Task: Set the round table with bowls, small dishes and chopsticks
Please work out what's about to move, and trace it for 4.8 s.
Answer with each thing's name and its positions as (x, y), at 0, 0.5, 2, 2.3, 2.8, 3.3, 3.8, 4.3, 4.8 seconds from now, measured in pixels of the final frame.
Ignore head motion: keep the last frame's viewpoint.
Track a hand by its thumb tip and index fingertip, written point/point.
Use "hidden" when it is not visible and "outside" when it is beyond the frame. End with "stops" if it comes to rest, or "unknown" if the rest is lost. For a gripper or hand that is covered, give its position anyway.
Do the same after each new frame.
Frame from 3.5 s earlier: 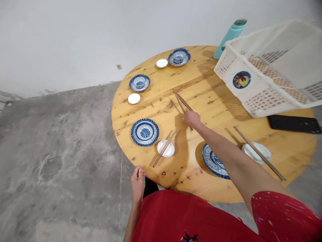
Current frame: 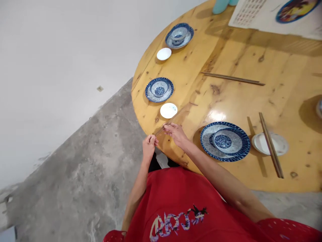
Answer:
pair of wooden chopsticks: (172, 120) (164, 110) (169, 108) (169, 107) (169, 107) (169, 109) (172, 106) stops
left hand: (155, 135)/(156, 141) (149, 123)/(150, 127) (154, 124)/(154, 128) (154, 122)/(155, 128) (155, 121)/(154, 127) (153, 118)/(154, 121) (162, 119)/(159, 120) stops
right hand: (163, 126)/(164, 127) (152, 118)/(155, 122) (157, 117)/(157, 121) (157, 117)/(157, 121) (156, 115)/(158, 122) (169, 119)/(169, 123) (171, 115)/(173, 120) stops

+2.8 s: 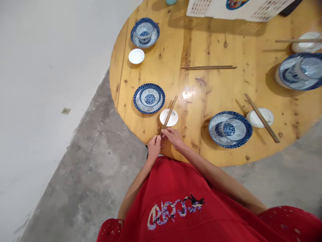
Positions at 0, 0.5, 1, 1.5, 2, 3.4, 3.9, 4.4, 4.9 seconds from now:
pair of wooden chopsticks: (209, 67) (209, 67) (209, 67) (209, 67) (209, 67) (208, 72) (196, 81) (196, 75) (156, 47)
left hand: (160, 135)/(162, 141) (156, 132)/(157, 134) (165, 130)/(161, 130) (165, 129)/(163, 131) (165, 130)/(162, 132) (148, 143)/(149, 141) (151, 142)/(152, 139) (119, 140)/(122, 137) (94, 131)/(98, 129)
right hand: (160, 129)/(163, 134) (175, 128)/(175, 131) (178, 125)/(178, 128) (177, 124)/(178, 127) (176, 125)/(177, 128) (203, 74)/(204, 73) (196, 85)/(196, 84) (194, 80)/(192, 80) (143, 64)/(142, 61)

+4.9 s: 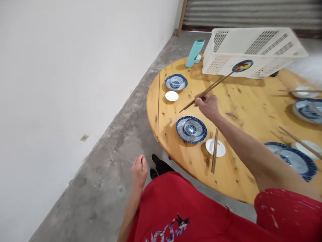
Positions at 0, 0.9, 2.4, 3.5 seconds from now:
pair of wooden chopsticks: (208, 91) (171, 89) (170, 78) (173, 81)
left hand: (143, 160)/(145, 157) (142, 113)/(145, 114) (158, 99)/(156, 100) (159, 97)/(156, 99)
right hand: (197, 101)/(194, 99) (161, 100)/(162, 106) (160, 94)/(158, 98) (161, 94)/(159, 98)

